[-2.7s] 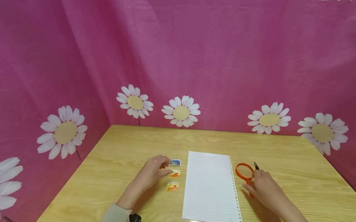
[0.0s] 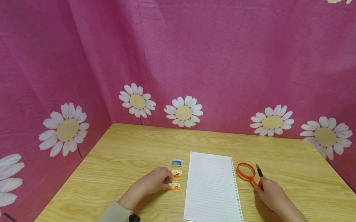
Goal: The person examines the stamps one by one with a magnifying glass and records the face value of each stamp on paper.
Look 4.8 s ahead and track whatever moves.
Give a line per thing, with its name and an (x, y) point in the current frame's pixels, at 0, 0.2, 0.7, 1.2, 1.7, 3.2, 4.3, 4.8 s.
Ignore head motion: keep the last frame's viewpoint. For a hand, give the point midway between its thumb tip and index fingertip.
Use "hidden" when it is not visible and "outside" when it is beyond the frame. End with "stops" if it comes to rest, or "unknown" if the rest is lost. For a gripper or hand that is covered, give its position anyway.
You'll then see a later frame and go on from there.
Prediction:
orange magnifying glass: (250, 177) (251, 177) (251, 174) (251, 175) (245, 176) (222, 181) (203, 188) (197, 188)
right hand: (256, 184) (258, 184) (258, 183) (258, 183) (254, 183) (230, 183) (216, 189) (209, 188)

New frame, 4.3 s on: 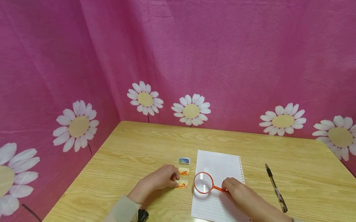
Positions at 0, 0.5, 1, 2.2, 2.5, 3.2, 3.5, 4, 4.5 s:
orange magnifying glass: (211, 186) (205, 187) (201, 187) (197, 187) (197, 187) (199, 186) (201, 186) (206, 185) (214, 182)
right hand: (224, 188) (217, 187) (212, 187) (208, 187) (209, 187) (211, 187) (213, 187) (217, 184) (224, 183)

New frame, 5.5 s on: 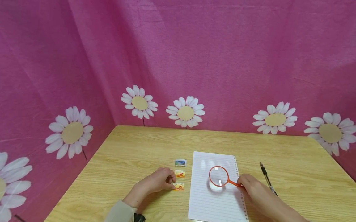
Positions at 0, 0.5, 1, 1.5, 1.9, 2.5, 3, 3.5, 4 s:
orange magnifying glass: (226, 180) (236, 180) (248, 181) (253, 182) (253, 177) (256, 174) (254, 175) (252, 176) (253, 178)
right hand: (237, 183) (248, 185) (261, 187) (266, 188) (261, 186) (261, 181) (259, 181) (256, 184) (256, 187)

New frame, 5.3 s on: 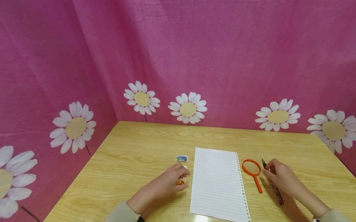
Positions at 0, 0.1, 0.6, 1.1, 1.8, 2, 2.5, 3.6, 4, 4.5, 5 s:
black pen: (272, 181) (272, 181) (272, 180) (272, 181) (273, 181) (276, 180) (278, 179) (274, 151) (268, 155) (253, 159) (239, 164)
left hand: (190, 178) (191, 180) (195, 193) (195, 201) stops
right hand: (263, 168) (264, 167) (265, 163) (264, 164) (265, 162) (265, 162) (269, 164) (256, 154) (247, 156) (234, 161) (222, 165)

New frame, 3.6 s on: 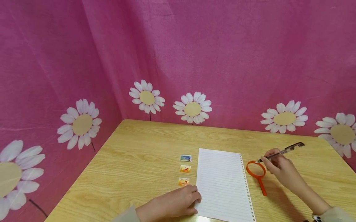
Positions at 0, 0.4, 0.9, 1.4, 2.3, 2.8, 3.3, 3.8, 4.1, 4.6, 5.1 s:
black pen: (280, 153) (273, 157) (258, 161) (243, 165) (231, 159) (226, 160) (226, 162) (223, 160) stops
right hand: (261, 156) (252, 158) (239, 162) (226, 166) (216, 162) (211, 163) (211, 165) (210, 163) stops

